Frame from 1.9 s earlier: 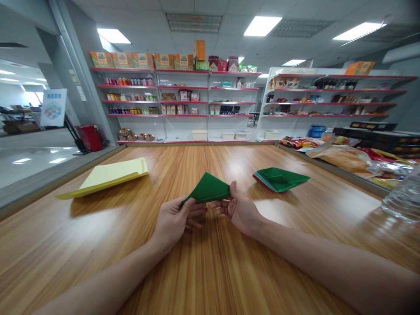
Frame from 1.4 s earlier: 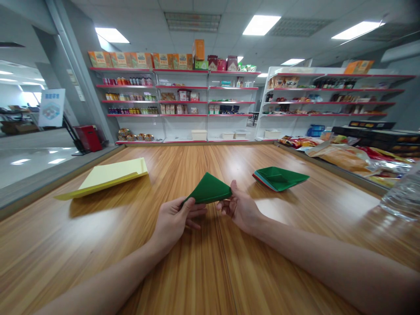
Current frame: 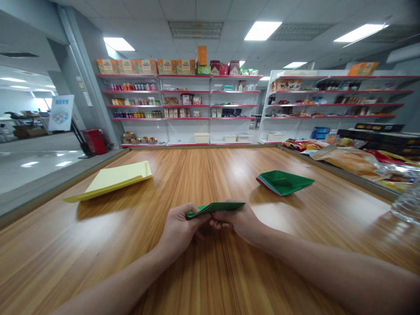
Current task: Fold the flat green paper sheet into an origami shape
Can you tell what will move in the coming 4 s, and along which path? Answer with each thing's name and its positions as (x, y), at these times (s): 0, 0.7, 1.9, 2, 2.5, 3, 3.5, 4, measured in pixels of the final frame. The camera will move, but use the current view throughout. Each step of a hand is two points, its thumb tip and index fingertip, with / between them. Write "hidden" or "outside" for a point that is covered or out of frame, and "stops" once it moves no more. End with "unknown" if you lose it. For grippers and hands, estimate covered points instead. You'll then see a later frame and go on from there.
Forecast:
green paper sheet: (215, 207) (212, 201) (207, 192) (210, 192) (213, 190) (212, 191) (214, 199) (215, 195)
left hand: (212, 214)/(204, 223) (209, 209)/(200, 222) (201, 199)/(202, 204) (199, 198)/(202, 205) (195, 197)/(199, 202) (195, 197)/(199, 203) (210, 209)/(210, 213) (209, 206)/(213, 212)
right hand: (214, 216)/(214, 215) (217, 209)/(213, 206) (228, 189)/(220, 195) (231, 187)/(222, 193) (232, 185)/(226, 191) (232, 188)/(223, 194) (219, 205)/(215, 204) (219, 201)/(216, 204)

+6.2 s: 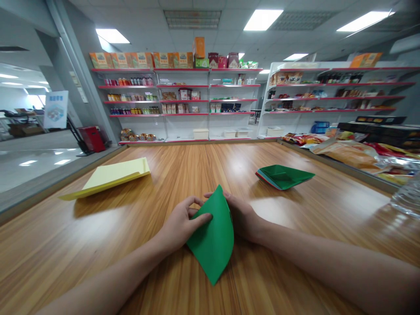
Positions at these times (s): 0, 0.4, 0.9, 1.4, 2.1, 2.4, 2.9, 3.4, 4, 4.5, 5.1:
green paper sheet: (214, 234) (209, 242) (213, 247) (219, 250) (225, 248) (225, 250) (226, 253) (226, 255) (225, 252) (222, 238) (217, 232)
left hand: (213, 214)/(205, 211) (208, 209)/(202, 215) (214, 218)/(213, 229) (221, 222)/(216, 237) (223, 218)/(218, 239) (223, 220)/(218, 240) (225, 223)/(218, 243) (226, 225)/(211, 244) (224, 224)/(210, 243) (217, 216)/(208, 234) (211, 211)/(200, 230)
right hand: (224, 193)/(209, 197) (218, 197)/(210, 206) (210, 205)/(210, 212) (211, 202)/(212, 213) (219, 196)/(214, 205) (221, 193)/(215, 204) (224, 191)/(218, 207) (226, 192)/(216, 206) (222, 197)/(217, 210) (226, 189)/(220, 200) (219, 199)/(223, 212)

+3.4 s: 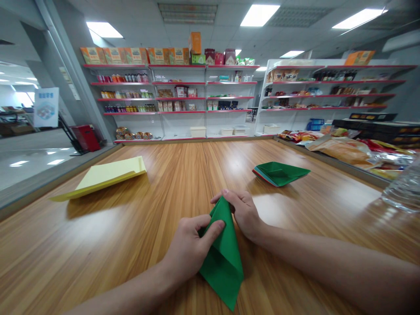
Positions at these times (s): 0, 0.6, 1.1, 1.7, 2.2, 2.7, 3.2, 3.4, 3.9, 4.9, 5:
green paper sheet: (223, 252) (222, 249) (219, 236) (214, 230) (216, 228) (217, 230) (218, 229) (219, 229) (219, 237) (218, 230) (218, 230)
left hand: (223, 222)/(208, 242) (221, 221)/(207, 241) (214, 213)/(205, 232) (207, 209)/(197, 228) (212, 212)/(197, 232) (209, 211)/(198, 231) (210, 212)/(198, 232) (210, 213)/(199, 232) (212, 218)/(199, 238) (205, 214)/(195, 236) (205, 214)/(195, 236)
right hand: (222, 190)/(213, 204) (219, 195)/(214, 208) (222, 186)/(217, 197) (216, 196)/(220, 209) (216, 198)/(217, 209) (216, 198)/(220, 209) (216, 196)/(220, 208) (216, 196)/(220, 207) (225, 182)/(230, 203) (217, 200)/(225, 213) (217, 201)/(223, 213)

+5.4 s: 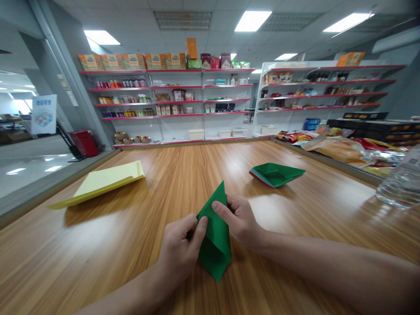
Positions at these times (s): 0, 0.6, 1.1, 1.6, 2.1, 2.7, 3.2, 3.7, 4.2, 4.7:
green paper sheet: (215, 231) (213, 225) (213, 227) (214, 227) (214, 224) (208, 216) (205, 216) (203, 216) (202, 216) (197, 214)
left hand: (203, 220)/(192, 243) (204, 217)/(200, 237) (204, 216)/(201, 237) (204, 217)/(201, 236) (206, 215)/(203, 232) (207, 210)/(206, 216) (201, 208)/(199, 222) (198, 205)/(196, 222) (196, 204)/(195, 220) (192, 203)/(190, 220)
right hand: (213, 204)/(221, 217) (215, 199)/(221, 213) (215, 200)/(221, 212) (215, 200)/(221, 213) (215, 199)/(221, 212) (215, 198)/(220, 212) (212, 200)/(218, 216) (211, 200)/(216, 216) (213, 199)/(215, 214) (219, 191)/(214, 212)

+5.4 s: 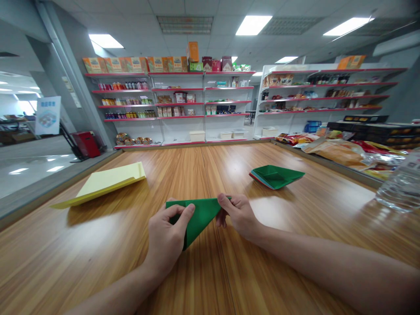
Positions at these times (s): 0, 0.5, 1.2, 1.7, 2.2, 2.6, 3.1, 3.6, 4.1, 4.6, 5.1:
right hand: (217, 194)/(216, 216) (213, 202)/(215, 216) (214, 202)/(214, 215) (215, 203)/(215, 219) (212, 205)/(212, 218) (210, 208)/(208, 226) (214, 204)/(210, 234) (222, 196)/(218, 227) (222, 196)/(216, 224) (208, 204)/(211, 233) (207, 209)/(210, 239)

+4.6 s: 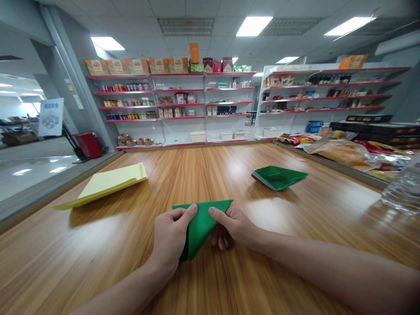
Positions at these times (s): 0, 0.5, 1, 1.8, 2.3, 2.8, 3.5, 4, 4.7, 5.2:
right hand: (211, 205)/(214, 236) (209, 211)/(213, 241) (209, 212)/(213, 247) (207, 223)/(213, 249) (206, 225)/(211, 248) (206, 220)/(216, 252) (208, 215)/(220, 245) (206, 219)/(218, 249) (204, 243)/(217, 256) (206, 221)/(222, 255)

